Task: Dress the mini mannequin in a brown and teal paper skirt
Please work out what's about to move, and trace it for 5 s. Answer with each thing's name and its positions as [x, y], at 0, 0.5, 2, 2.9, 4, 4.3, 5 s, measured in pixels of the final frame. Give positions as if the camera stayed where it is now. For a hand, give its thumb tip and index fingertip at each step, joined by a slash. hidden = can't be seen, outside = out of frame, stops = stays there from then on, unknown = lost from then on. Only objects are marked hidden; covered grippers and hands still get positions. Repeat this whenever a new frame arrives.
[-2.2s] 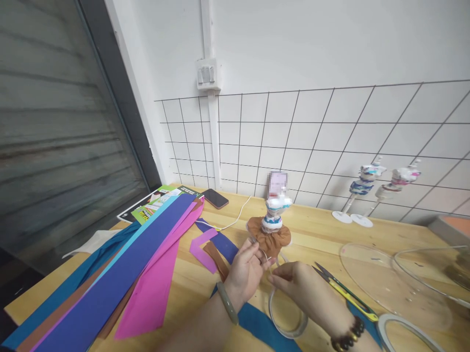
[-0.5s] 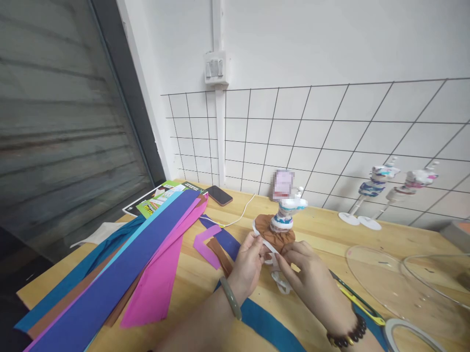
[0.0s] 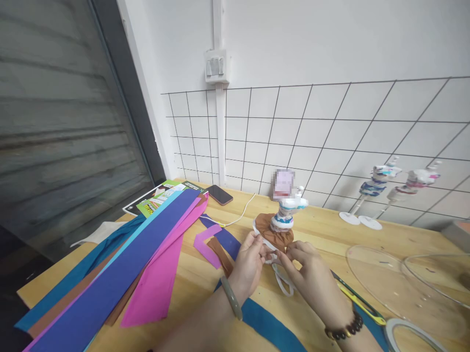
thin roll of white tape: [283, 281] [284, 281] [267, 278] [256, 286] [262, 287] [266, 291] [261, 291]
left hand: [262, 235]/[265, 241] [264, 236]/[265, 240] [274, 245]/[277, 241] [267, 240]/[271, 236] [266, 237]/[270, 236] [265, 237]/[267, 239] [266, 239]/[267, 242]
right hand: [280, 255]/[284, 267] [280, 252]/[289, 269] [282, 254]/[281, 270] [284, 254]/[272, 248] [288, 260]/[293, 279] [292, 261]/[295, 273] [288, 249]/[282, 261]

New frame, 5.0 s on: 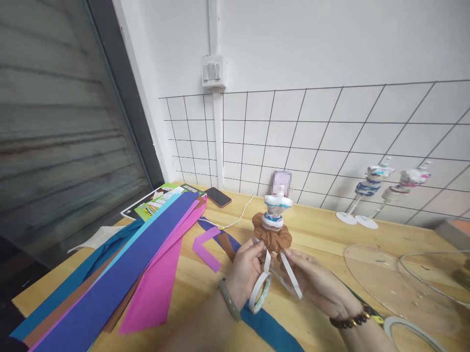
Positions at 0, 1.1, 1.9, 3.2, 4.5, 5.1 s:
thin roll of white tape: [260, 292] [265, 288] [267, 288] [284, 297] stops
left hand: [264, 241]/[265, 244] [261, 239]/[261, 244] [262, 238]/[263, 242] [262, 238]/[264, 240] [270, 246]/[271, 246] [274, 250]/[275, 250]
right hand: [286, 250]/[280, 262] [285, 249]/[280, 250] [276, 259]/[286, 274] [277, 258]/[282, 276] [276, 256]/[279, 274] [277, 256]/[276, 274]

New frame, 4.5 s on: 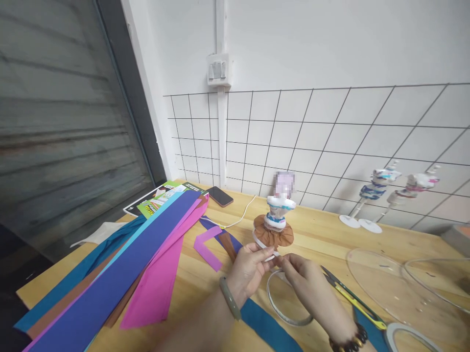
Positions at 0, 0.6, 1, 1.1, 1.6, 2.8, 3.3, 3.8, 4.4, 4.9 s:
thin roll of white tape: [289, 297] [288, 297] [292, 291] [286, 300] [283, 298] [280, 293] [279, 293] [279, 293] [280, 297] [280, 301]
yellow and black thread snips: [352, 296] [352, 296] [352, 296] [352, 296] [347, 288] hidden hidden hidden [317, 257] [313, 251]
narrow strip of white tape: hidden hidden hidden hidden hidden hidden hidden hidden [268, 255] [279, 268]
left hand: [273, 247]/[274, 247] [277, 251]/[277, 251] [273, 248]/[274, 249] [271, 246]/[272, 248] [270, 245]/[270, 247] [272, 245]/[274, 250] [272, 245]/[274, 249] [269, 241]/[272, 245] [263, 237]/[262, 246] [266, 248]/[268, 246]
right hand: [278, 257]/[281, 275] [279, 257]/[278, 275] [285, 270]/[282, 261] [304, 276]/[298, 266] [351, 294]/[340, 289] [279, 249]/[289, 254] [275, 249]/[283, 255] [276, 250]/[286, 256] [296, 249]/[297, 254] [295, 240]/[304, 251]

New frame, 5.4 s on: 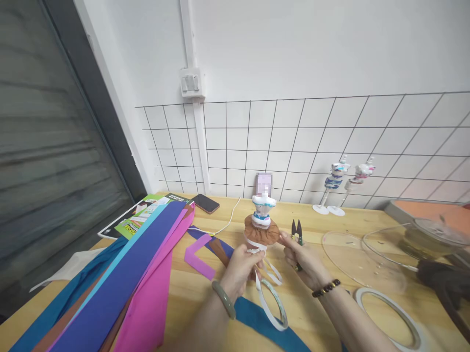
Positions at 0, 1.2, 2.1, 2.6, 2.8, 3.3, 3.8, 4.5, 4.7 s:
thin roll of white tape: [272, 304] [287, 301] [283, 307] [329, 339] [340, 266] [305, 232] stops
yellow and black thread snips: [297, 242] [310, 260] [310, 260] [310, 260] [310, 260] [310, 260] [310, 260] [310, 260] [305, 256]
narrow strip of white tape: [272, 271] [269, 258] [270, 262] [267, 281] [267, 281] [267, 279] [269, 260] [279, 271] [276, 272]
left hand: [266, 251]/[261, 252] [268, 256]/[263, 252] [268, 263]/[264, 252] [260, 258]/[258, 251] [258, 257]/[257, 249] [262, 253]/[262, 247] [265, 251]/[265, 250] [250, 237]/[261, 246] [253, 238]/[261, 246]
right hand: [284, 234]/[282, 239] [281, 264]/[279, 273] [286, 294]/[288, 308] [328, 327]/[318, 322] [345, 260]/[340, 258] [316, 229]/[316, 226] [270, 268]/[275, 286] [286, 262]/[278, 264] [302, 259]/[297, 256]

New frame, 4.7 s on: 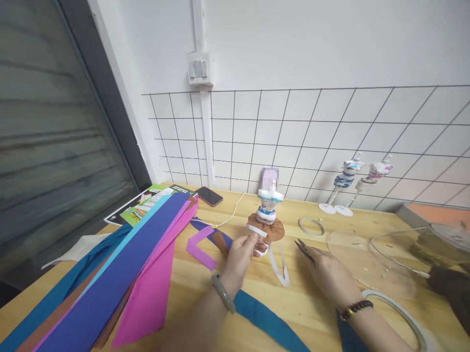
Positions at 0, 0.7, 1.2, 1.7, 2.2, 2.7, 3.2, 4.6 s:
yellow and black thread snips: [308, 254] [284, 287] [276, 278] [273, 267] [269, 267] [267, 264] [268, 263] [273, 254]
narrow strip of white tape: [279, 268] [280, 259] [284, 261] [288, 262] [287, 262] [286, 263] [288, 263] [296, 250]
left hand: [256, 232]/[265, 241] [264, 239]/[271, 247] [263, 238]/[272, 245] [263, 241]/[271, 245] [263, 242]/[269, 247] [263, 244]/[269, 248] [262, 248]/[268, 254] [266, 237]/[260, 228]
right hand: [306, 256]/[300, 253] [286, 274]/[270, 283] [276, 263]/[263, 266] [274, 259]/[271, 280] [268, 259]/[270, 278] [265, 258]/[266, 274] [266, 258]/[265, 271] [271, 253]/[276, 267]

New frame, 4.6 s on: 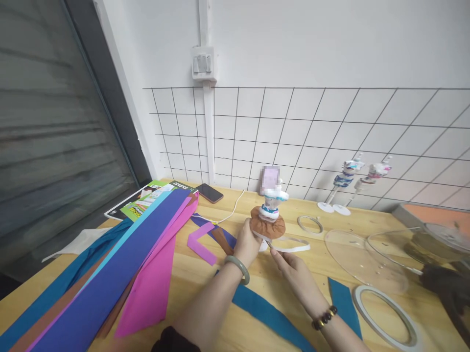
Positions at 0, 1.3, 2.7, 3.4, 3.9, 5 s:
yellow and black thread snips: [273, 249] [280, 277] [289, 283] stops
narrow strip of white tape: [295, 246] [288, 255] [288, 257] [288, 257] [288, 257] [274, 247]
left hand: [266, 233]/[260, 225] [267, 242]/[255, 224] [287, 298]/[285, 289] [266, 275]/[266, 275] [268, 280]/[271, 276] [278, 242]/[275, 241]
right hand: [271, 248]/[276, 262] [282, 283]/[277, 276] [315, 268]/[307, 271] [329, 220]/[329, 222] unknown

